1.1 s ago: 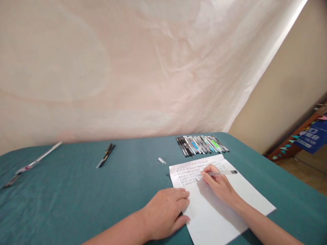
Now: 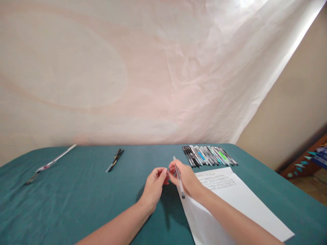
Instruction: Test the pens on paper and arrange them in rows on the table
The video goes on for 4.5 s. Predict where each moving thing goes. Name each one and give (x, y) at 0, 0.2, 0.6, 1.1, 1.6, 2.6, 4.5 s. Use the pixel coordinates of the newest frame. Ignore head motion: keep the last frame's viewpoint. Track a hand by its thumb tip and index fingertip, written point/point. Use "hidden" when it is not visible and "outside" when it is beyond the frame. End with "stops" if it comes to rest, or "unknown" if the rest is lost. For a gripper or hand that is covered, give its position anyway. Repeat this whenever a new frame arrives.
clear pen with black end: (179, 178) (183, 183) (193, 186) (185, 184) (185, 184) (185, 195) (187, 158)
left hand: (166, 170)/(168, 171) (171, 173)/(173, 175) (160, 166)/(162, 169) (162, 167)/(163, 173) (164, 169)/(164, 174) (166, 172)/(167, 177) (119, 159)/(123, 153)
right hand: (171, 174)/(170, 170) (174, 178)/(172, 174) (180, 177)/(175, 172) (175, 180)/(175, 179) (175, 180)/(174, 180) (175, 185)/(173, 187) (191, 164)/(194, 167)

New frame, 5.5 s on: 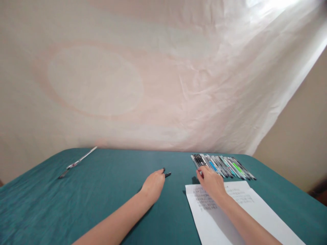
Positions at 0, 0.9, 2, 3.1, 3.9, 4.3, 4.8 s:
black pen barrel: (160, 173) (168, 185) (171, 182) (184, 189) (184, 190) (188, 210) (188, 208)
black pen cap: (159, 167) (170, 177) stops
pen ink refill: hidden hidden hidden (202, 166) (191, 171) hidden hidden
gold pen tip: hidden hidden hidden hidden hidden (164, 184) (174, 169)
right hand: (199, 171)/(199, 172) (177, 199)/(177, 202) (183, 187)/(183, 192) (212, 159)/(208, 162) (194, 171)/(190, 173) (169, 185)/(163, 181) (178, 168)/(174, 167)

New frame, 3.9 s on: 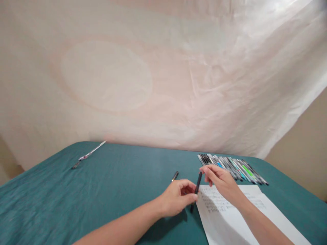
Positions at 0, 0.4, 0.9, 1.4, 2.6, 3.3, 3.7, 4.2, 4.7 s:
black pen barrel: (197, 190) (203, 212) (203, 210) (193, 184) (196, 187) (193, 184) stops
gold pen tip: hidden (172, 182) (183, 168) (208, 165) (209, 176) (205, 172) (202, 169) stops
left hand: (201, 201)/(200, 197) (208, 223)/(207, 217) (207, 222)/(205, 216) (191, 189)/(195, 187) (193, 191)/(199, 189) (193, 188)/(197, 186) (193, 188)/(195, 187) stops
right hand: (204, 172)/(199, 172) (176, 183)/(170, 179) (187, 167)/(183, 166) (213, 168)/(207, 167) (211, 178)/(205, 175) (205, 177)/(197, 173) (204, 174)/(197, 168) stops

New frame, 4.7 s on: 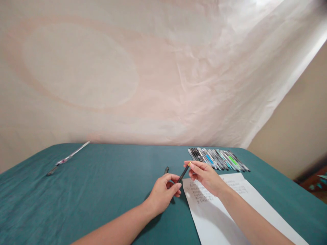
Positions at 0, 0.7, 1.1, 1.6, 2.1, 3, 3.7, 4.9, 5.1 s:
black pen barrel: (180, 178) (180, 179) (179, 178) (211, 163) (242, 195) stops
gold pen tip: (189, 164) (188, 164) (185, 161) (200, 170) (217, 196) stops
left hand: (183, 184)/(182, 182) (183, 185)/(182, 184) (182, 183)/(180, 181) (195, 215)/(200, 209) (198, 220)/(205, 213) (197, 219)/(204, 213) (197, 220)/(204, 213) (197, 218)/(203, 212) (184, 191)/(189, 186)
right hand: (192, 166)/(186, 165) (191, 166)/(186, 165) (188, 173)/(183, 165) (203, 170)/(199, 166) (224, 194)/(226, 201) (225, 195)/(227, 202) (225, 195)/(227, 202) (226, 193)/(230, 201) (227, 193)/(230, 201)

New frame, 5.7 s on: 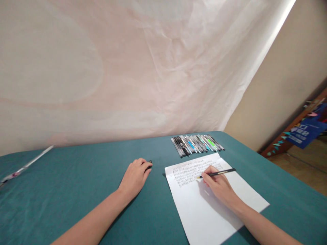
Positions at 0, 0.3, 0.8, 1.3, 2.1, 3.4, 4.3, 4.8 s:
black pen barrel: (218, 174) (217, 174) (217, 172) (216, 174) (217, 173) (169, 200) (169, 193) (162, 168)
black pen cap: (150, 163) (153, 167) (170, 186) (174, 194) (173, 193) (148, 170) (153, 168) (146, 162)
gold pen tip: (198, 178) (196, 176) (198, 177) (199, 178) (200, 179) (155, 175) hidden hidden
left hand: (151, 169)/(154, 166) (151, 171)/(152, 171) (168, 188)/(174, 187) (171, 196)/(178, 196) (171, 196)/(177, 196) (152, 166)/(154, 163) (155, 168)/(154, 163) (149, 163)/(143, 156)
right hand: (204, 174)/(206, 180) (203, 174)/(202, 177) (204, 174)/(205, 179) (203, 176)/(205, 180) (204, 175)/(206, 180) (169, 193)/(161, 190) (164, 193)/(158, 183) (177, 171)/(175, 172)

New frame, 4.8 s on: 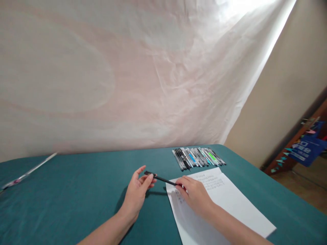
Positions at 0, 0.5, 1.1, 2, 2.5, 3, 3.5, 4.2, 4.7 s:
black pen barrel: (166, 181) (215, 153) (219, 156) stops
black pen cap: (150, 174) (208, 143) (213, 149) stops
white paper with handwriting: (216, 211) (216, 211) (216, 211) (221, 211) (233, 213) (238, 216) (226, 207) stops
bunch of assorted pens: (189, 159) (189, 159) (189, 159) (189, 159) (189, 159) (189, 159) (189, 159) (187, 158) (182, 158)
left hand: (152, 175)/(146, 168) (155, 177)/(154, 174) (162, 184)/(164, 188) (162, 186)/(164, 190) stops
right hand: (179, 185)/(177, 187) (222, 160)/(221, 161) (228, 159)/(229, 161) (243, 192)/(237, 187) (254, 195)/(246, 193) (220, 177)/(217, 171) (180, 158)/(193, 150) (176, 159)/(188, 149) (177, 161)/(181, 150)

